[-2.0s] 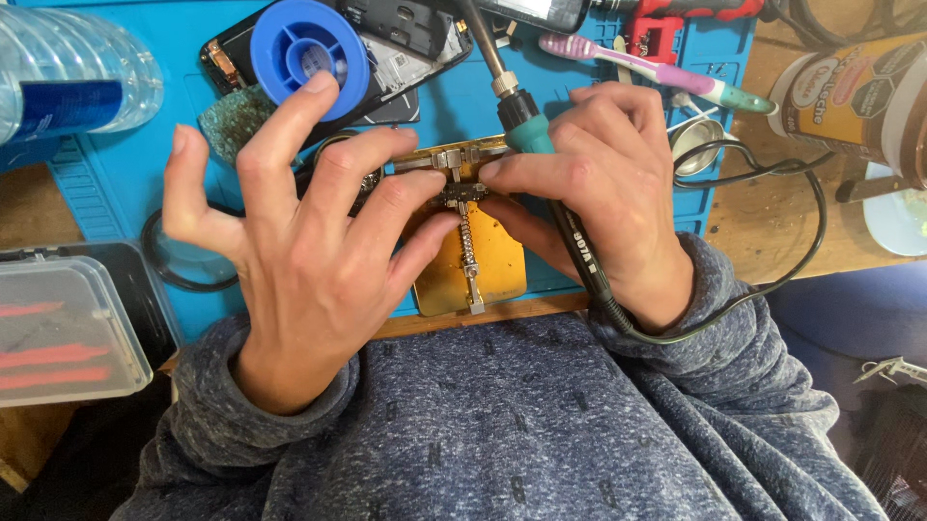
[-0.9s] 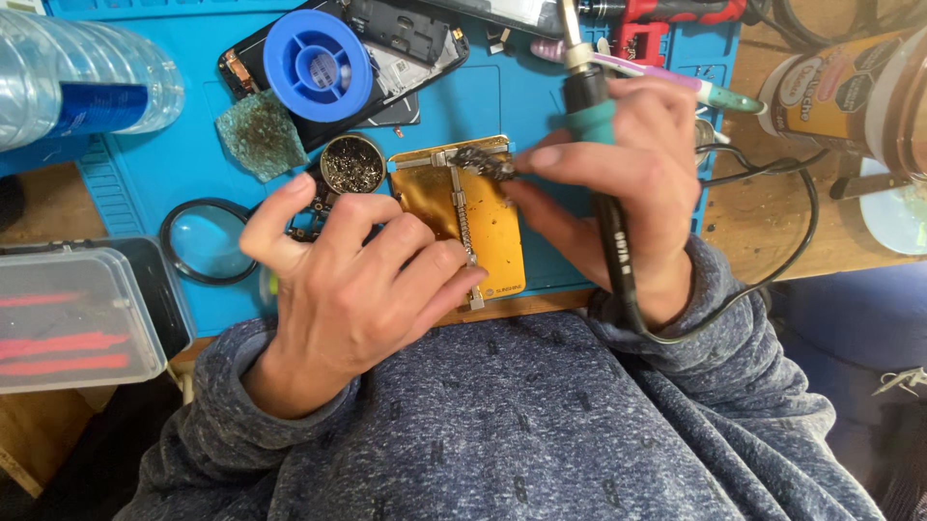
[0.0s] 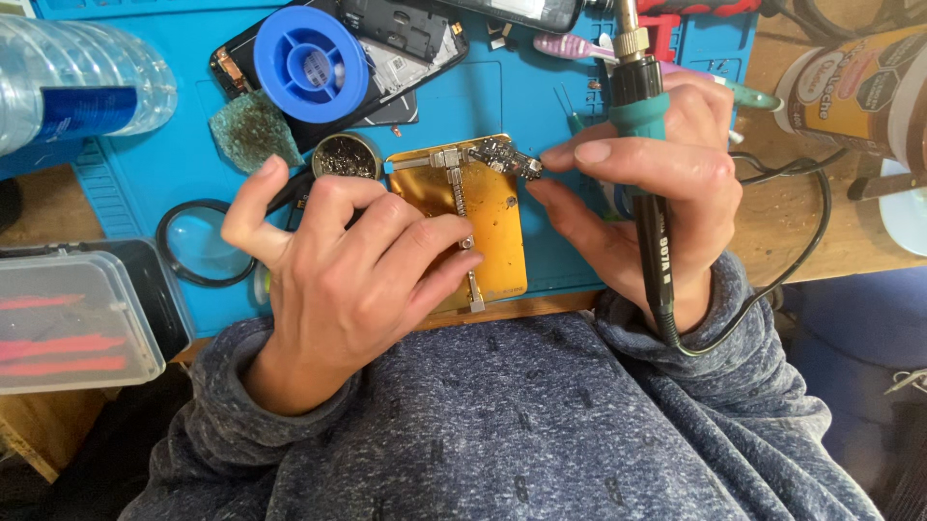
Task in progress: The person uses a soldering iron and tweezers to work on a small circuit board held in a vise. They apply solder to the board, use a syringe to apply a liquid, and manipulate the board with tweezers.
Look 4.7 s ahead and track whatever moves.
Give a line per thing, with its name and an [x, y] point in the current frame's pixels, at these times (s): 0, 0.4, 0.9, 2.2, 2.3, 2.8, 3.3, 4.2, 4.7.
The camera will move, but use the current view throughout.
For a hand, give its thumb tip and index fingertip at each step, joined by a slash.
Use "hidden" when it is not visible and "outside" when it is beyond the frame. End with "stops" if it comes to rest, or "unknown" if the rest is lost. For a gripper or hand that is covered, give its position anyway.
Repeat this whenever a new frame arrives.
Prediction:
soldering iron with teal grip: [639, 116] [650, 114] [662, 110] [659, 111] [648, 110] [583, 104] [571, 68] [512, 113] [518, 109]
small black circuit board: [505, 158] [512, 155] [519, 154] [518, 156] [512, 160] [477, 162] [475, 149] [461, 174] [455, 173]
left hand: [479, 218]/[448, 244] [454, 210]/[444, 247] [464, 215]/[448, 243] [499, 259]/[445, 176] [485, 252]/[442, 189] [489, 246]/[443, 184] [509, 270]/[434, 174] [481, 239]/[437, 203] [484, 241]/[444, 201]
right hand: [534, 178]/[593, 155] [539, 173]/[601, 155] [545, 175]/[611, 150] [544, 174]/[608, 148] [540, 172]/[599, 147] [507, 170]/[548, 146] [500, 153]/[535, 118] [482, 165]/[481, 151] [486, 151]/[492, 148]

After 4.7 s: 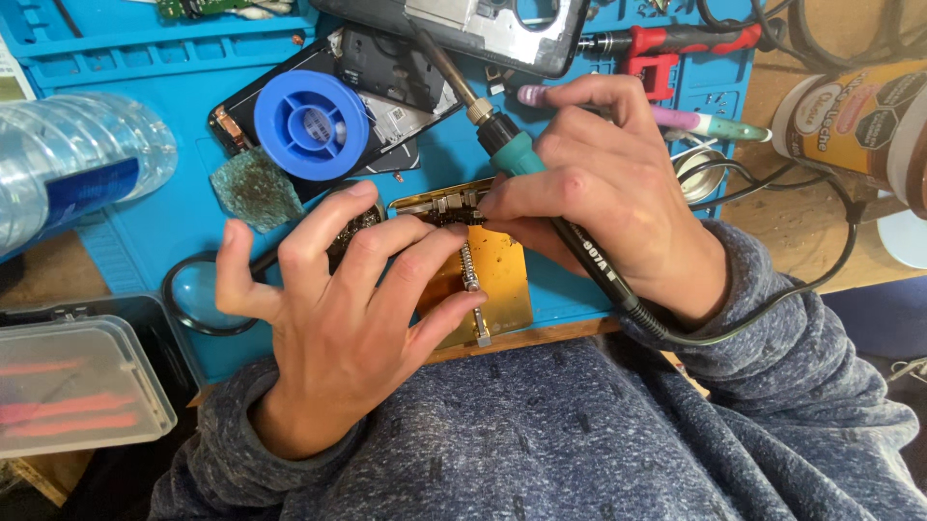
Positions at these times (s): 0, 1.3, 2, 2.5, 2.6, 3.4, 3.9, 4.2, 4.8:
soldering iron with teal grip: [519, 158] [518, 176] [531, 146] [540, 168] [553, 186] [605, 253] [607, 257] [605, 264] [610, 204]
small black circuit board: [456, 216] [459, 216] [465, 240] [471, 261] [472, 266] [500, 328] [499, 341] [498, 347] [495, 311]
left hand: [487, 274]/[445, 240] [500, 279]/[417, 232] [429, 225]/[414, 249] [413, 239]/[419, 268] [423, 249]/[426, 280] [487, 396]/[492, 352] [487, 380]/[455, 392] [478, 390]/[450, 393] [481, 337]/[470, 293]
right hand: [488, 199]/[493, 197] [488, 198]/[482, 203] [483, 207]/[497, 187] [496, 249]/[507, 207] [511, 303]/[522, 230] [546, 342]/[594, 314] [550, 350]/[593, 318] [553, 351]/[595, 326] [543, 308]/[594, 264]

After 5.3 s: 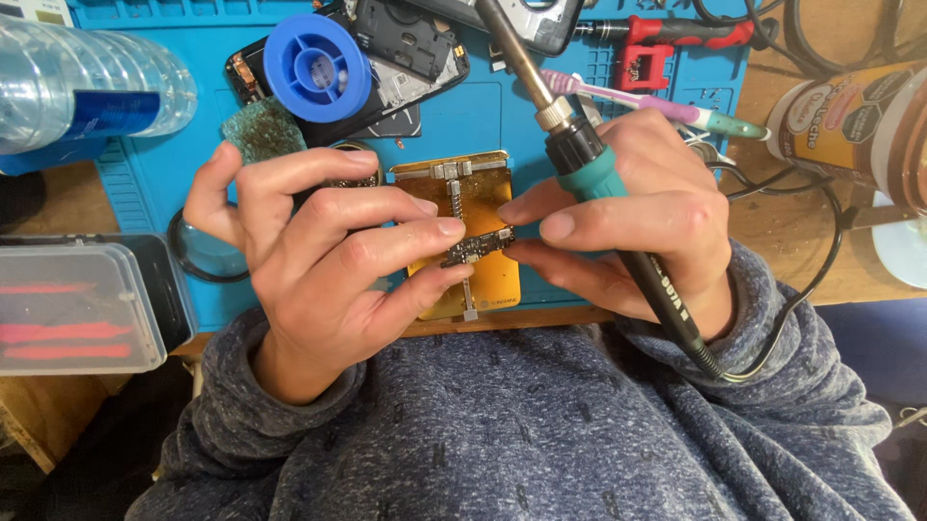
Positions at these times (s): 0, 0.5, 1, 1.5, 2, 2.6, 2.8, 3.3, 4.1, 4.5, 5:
soldering iron with teal grip: [594, 178] [580, 131] [586, 181] [596, 188] [600, 191] [594, 166] [584, 159] [605, 185] [611, 197] [610, 202] [614, 211]
small black circuit board: [478, 246] [480, 206] [478, 258] [479, 272] [481, 286] [491, 274] [496, 265] [486, 272] [488, 291] [486, 300] [486, 302]
left hand: [468, 260]/[454, 228] [488, 245]/[429, 195] [460, 277]/[445, 247] [447, 293]/[438, 267] [451, 312]/[437, 290] [464, 286]/[456, 268] [469, 283]/[463, 265] [455, 300]/[456, 263] [459, 318]/[446, 277] [453, 328]/[445, 285] [455, 329]/[444, 287]
right hand: [519, 248]/[562, 225] [509, 223]/[523, 187] [522, 272]/[554, 233] [529, 284]/[575, 239] [541, 285]/[594, 240] [531, 264]/[601, 212] [532, 260]/[590, 200] [528, 289]/[590, 236] [532, 306]/[604, 251] [529, 307]/[610, 257] [533, 305]/[616, 266]

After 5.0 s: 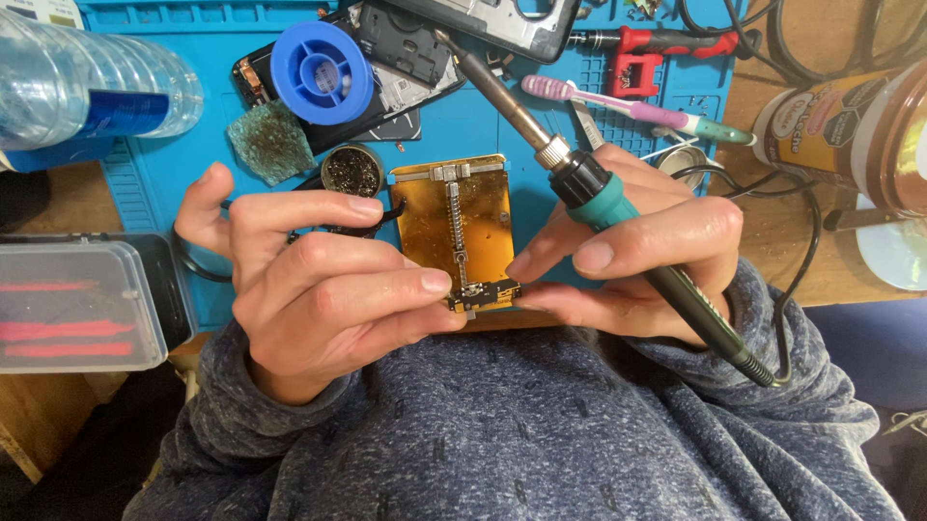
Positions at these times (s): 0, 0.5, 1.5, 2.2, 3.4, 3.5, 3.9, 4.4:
soldering iron with teal grip: [604, 205] [602, 203] [584, 183] [591, 181] [552, 123] [543, 120] [518, 131] [503, 153]
small black circuit board: [482, 295] [482, 294] [482, 294] [479, 254] [463, 177] [460, 177] [457, 176] [452, 181]
left hand: [452, 323]/[441, 282] [454, 320]/[438, 285] [451, 322]/[451, 283] [455, 274]/[449, 245] [474, 290]/[436, 202] [476, 286]/[434, 201] [489, 341]/[431, 196] [498, 348]/[435, 202]
right hand: [528, 298]/[606, 256] [531, 297]/[607, 255] [540, 301]/[594, 227] [519, 266]/[576, 229] [489, 181]/[516, 159] [484, 184]/[505, 159] [480, 183]/[485, 165] [488, 172]/[467, 168]

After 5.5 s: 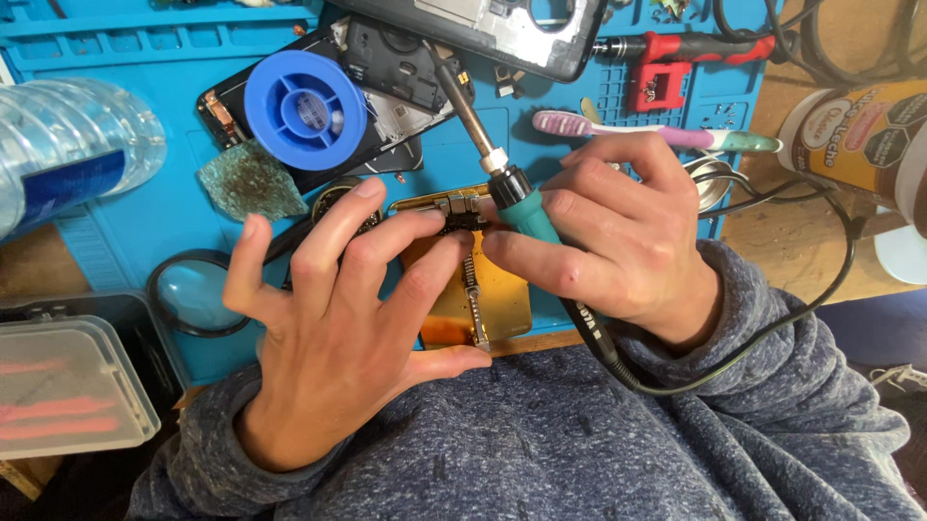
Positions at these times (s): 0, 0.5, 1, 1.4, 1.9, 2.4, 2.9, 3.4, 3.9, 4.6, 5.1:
soldering iron with teal grip: [529, 217] [534, 199] [534, 198] [525, 198] [518, 190] [515, 183] [516, 201] [516, 196] [562, 200] [698, 287] [707, 312]
small black circuit board: [463, 220] [465, 219] [467, 215] [464, 219] [451, 222] [450, 222] [453, 223] [457, 225] [450, 226] [475, 226] [474, 239]
left hand: [504, 365]/[449, 236] [501, 363]/[449, 236] [507, 373]/[444, 234] [443, 235]/[423, 228] [424, 204]/[411, 221] [507, 303]/[431, 253] [513, 297]/[431, 246] [451, 240]/[426, 230] [431, 211]/[414, 211] [476, 372]/[467, 212] [494, 359]/[493, 233]
right hand: [508, 219]/[492, 234] [500, 203]/[492, 215] [511, 205]/[489, 212] [503, 211]/[489, 216] [489, 203]/[485, 213] [487, 200]/[487, 210] [513, 216]/[480, 219] [520, 216]/[482, 213] [508, 221]/[523, 224] [633, 323]/[666, 311] [682, 383]/[667, 324]

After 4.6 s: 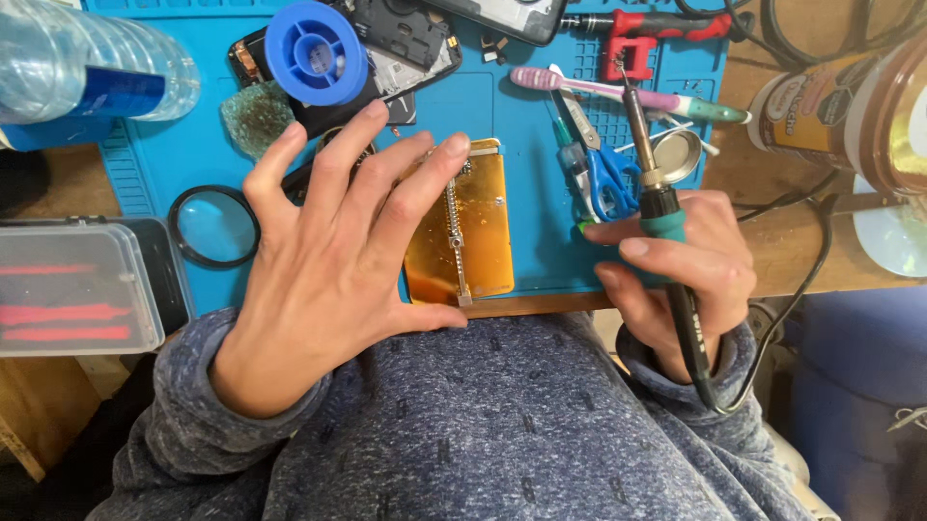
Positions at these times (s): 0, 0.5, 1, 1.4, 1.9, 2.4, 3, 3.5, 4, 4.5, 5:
soldering iron with teal grip: [663, 229] [671, 249] [698, 260] [683, 258] [705, 279] [706, 275] [709, 287] [708, 279] [706, 277] [701, 277] [628, 201]
small black circuit board: [462, 168] [461, 181] [461, 193] [461, 193] [461, 193] hidden hidden hidden hidden hidden hidden
gold circuit board vise: [456, 224] [463, 234] [464, 248] stops
black curved tweezers: hidden hidden [368, 208] [359, 216] [369, 225] [475, 168] [505, 158] [505, 164] [496, 162] [554, 217] [556, 210]
left hand: [464, 328]/[452, 144] [483, 318]/[476, 169] [382, 276]/[350, 210] [367, 223]/[347, 219] [385, 208]/[373, 212] [494, 165]/[462, 154] [453, 110]/[463, 182] [482, 125]/[475, 175] [493, 144]/[487, 162] [543, 206]/[545, 221] [534, 187]/[541, 205]
right hand: [607, 267]/[634, 251] [647, 314]/[636, 264] [684, 327]/[673, 276] [676, 322]/[659, 270] [689, 338]/[720, 271] [680, 335]/[736, 267] [697, 368]/[729, 286] [671, 365]/[742, 276] [669, 361]/[744, 276] [670, 353]/[735, 275] [581, 235]/[597, 211]

